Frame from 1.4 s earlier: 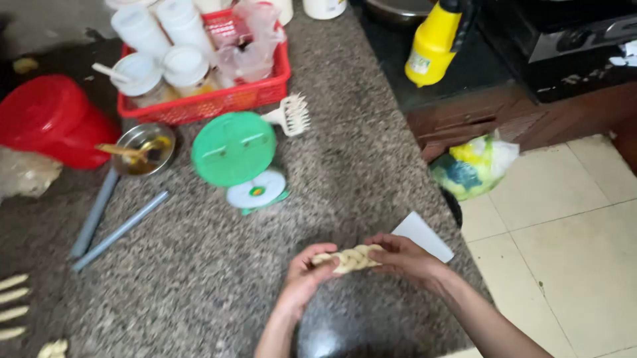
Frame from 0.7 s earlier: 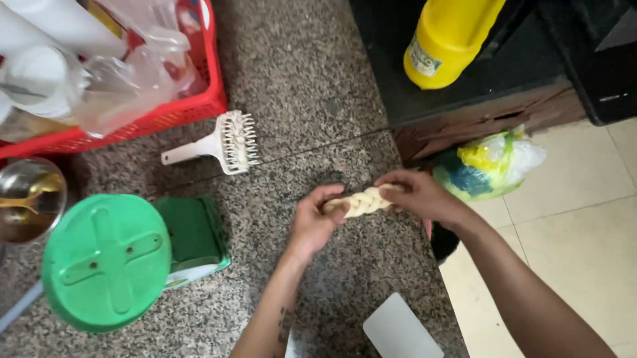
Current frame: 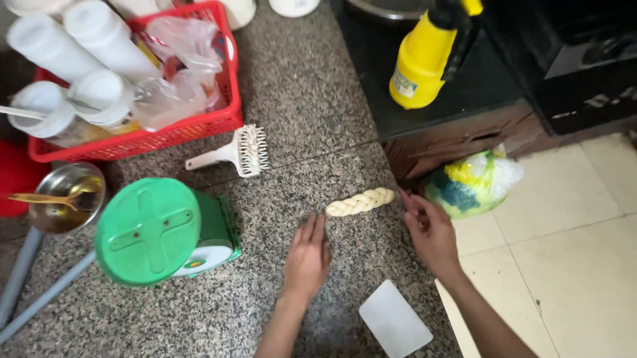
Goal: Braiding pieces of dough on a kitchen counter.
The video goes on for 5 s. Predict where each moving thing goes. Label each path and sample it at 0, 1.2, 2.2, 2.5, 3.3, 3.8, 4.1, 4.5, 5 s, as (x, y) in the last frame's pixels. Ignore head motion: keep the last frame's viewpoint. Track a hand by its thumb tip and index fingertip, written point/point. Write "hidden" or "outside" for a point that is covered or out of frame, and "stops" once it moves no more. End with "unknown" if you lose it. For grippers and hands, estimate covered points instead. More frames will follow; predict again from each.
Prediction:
left hand: (322, 244)/(318, 215) outside outside outside outside (124, 329)/(115, 295) outside (107, 326)/(91, 297) outside
right hand: (408, 218)/(414, 199) outside/(126, 324) outside/(114, 333) (152, 347)/(166, 334) outside (113, 330)/(133, 293) outside (127, 329)/(144, 291) outside

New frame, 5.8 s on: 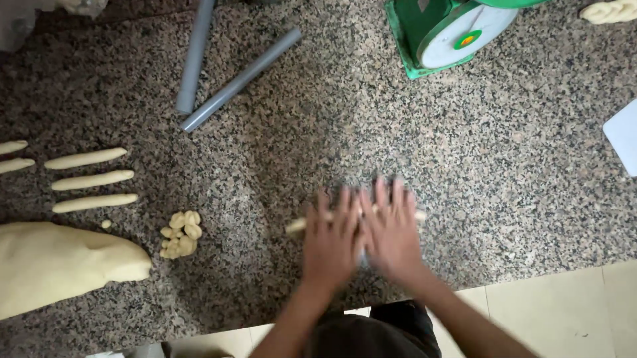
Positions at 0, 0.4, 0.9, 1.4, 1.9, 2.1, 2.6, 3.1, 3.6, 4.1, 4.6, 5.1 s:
dough strand: (355, 217) (355, 191) (348, 164) (358, 228) (350, 199) (356, 223) (359, 202) (367, 197) (364, 231) (362, 211) (356, 179) (361, 213)
left hand: (364, 229)/(357, 196) (333, 179)/(332, 143) (311, 120)/(290, 84) (358, 279)/(343, 239) (325, 199)/(328, 166) (343, 259)/(335, 226) (330, 208)/(337, 177) (357, 185)/(347, 152) (344, 257)/(346, 227) (331, 218)/(334, 188) (337, 146)/(322, 111) (332, 222)/(327, 190)
right hand: (364, 221)/(362, 186) (367, 190)/(368, 152) (381, 131)/(392, 91) (345, 269)/(344, 230) (348, 200)/(336, 169) (365, 249)/(356, 220) (379, 208)/(365, 177) (382, 174)/(382, 138) (393, 257)/(384, 225) (399, 214)/(388, 182) (381, 149)/(385, 112) (393, 212)/(387, 173)

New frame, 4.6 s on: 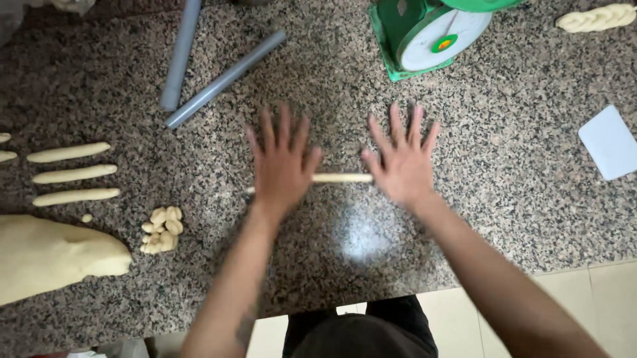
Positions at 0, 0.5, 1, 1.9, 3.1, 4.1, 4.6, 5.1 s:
dough strand: (338, 178) (343, 211) (338, 214) (334, 186) (344, 210) (363, 195) (251, 228) (195, 220)
left hand: (320, 145)/(306, 111) (315, 220)/(311, 188) (311, 238)/(300, 204) (304, 189)/(287, 153) (325, 239)/(309, 205) (302, 217)/(303, 209) (236, 302)/(231, 291) (203, 280)/(199, 273)
right hand: (363, 149)/(368, 114) (373, 211)/(368, 172) (373, 229)/(375, 193) (355, 174)/(355, 139) (375, 230)/(376, 192) (425, 186)/(423, 189) (280, 150)/(277, 150) (181, 143)/(181, 144)

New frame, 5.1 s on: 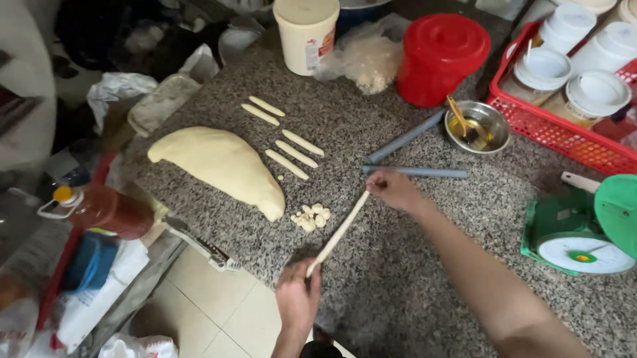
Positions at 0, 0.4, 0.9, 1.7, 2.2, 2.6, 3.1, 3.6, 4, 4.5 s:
dough strand: (303, 142) (303, 142) (303, 142) (411, 193) (480, 322) (475, 333) (469, 346) outside (473, 303) (473, 326)
left hand: (314, 270)/(313, 264) (298, 284)/(295, 269) (282, 136)/(281, 125) (419, 201)/(424, 193) (468, 296)/(463, 288) (486, 328)/(481, 298) (495, 297)/(480, 256) outside/(458, 353) (484, 267)/(486, 238) (466, 313)/(470, 280)
right hand: (371, 187)/(368, 188) (388, 219)/(391, 198) (397, 229)/(404, 206) (441, 271)/(438, 264) (585, 338)/(575, 330) (470, 315)/(493, 295) (490, 293)/(515, 280) outside (501, 288)/(519, 266) (488, 323)/(504, 302)

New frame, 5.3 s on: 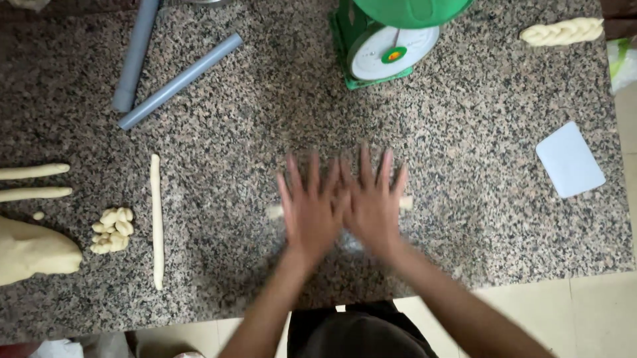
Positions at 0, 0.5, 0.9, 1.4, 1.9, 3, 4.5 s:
dough strand: (340, 207) (344, 231) (338, 179) (341, 184) (343, 237) (340, 182) (338, 196)
left hand: (347, 190)/(334, 157) (333, 264)/(336, 232) (317, 151)/(315, 121) (317, 167)/(299, 128) (343, 286)/(327, 246) (310, 158)/(295, 126) (307, 173)/(300, 141)
right hand: (347, 188)/(343, 158) (361, 258)/(356, 227) (356, 154)/(357, 120) (365, 158)/(373, 126) (363, 280)/(369, 241) (372, 158)/(370, 127) (370, 179)/(366, 144)

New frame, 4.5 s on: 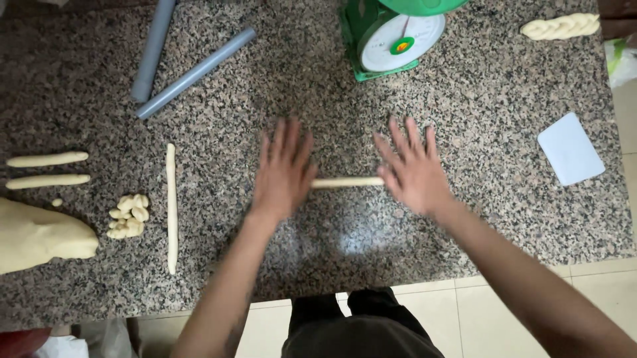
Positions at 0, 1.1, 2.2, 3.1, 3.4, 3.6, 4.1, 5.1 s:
dough strand: (347, 182) (350, 218) (344, 216) (194, 202) (197, 206) stops
dough strand: hidden outside outside outside outside outside outside (55, 115)
left hand: (318, 160)/(311, 130) (329, 245)/(329, 218) (297, 242)/(300, 231) (196, 254)/(186, 247) (199, 278)/(185, 269) (65, 245)/(57, 235) outside (23, 129)/(29, 115)
right hand: (379, 165)/(374, 132) (376, 238)/(363, 209) (396, 196)/(391, 192) (190, 143)/(184, 143) (195, 137)/(183, 117) (207, 150)/(195, 124) (201, 140)/(187, 114) (228, 149)/(223, 119)

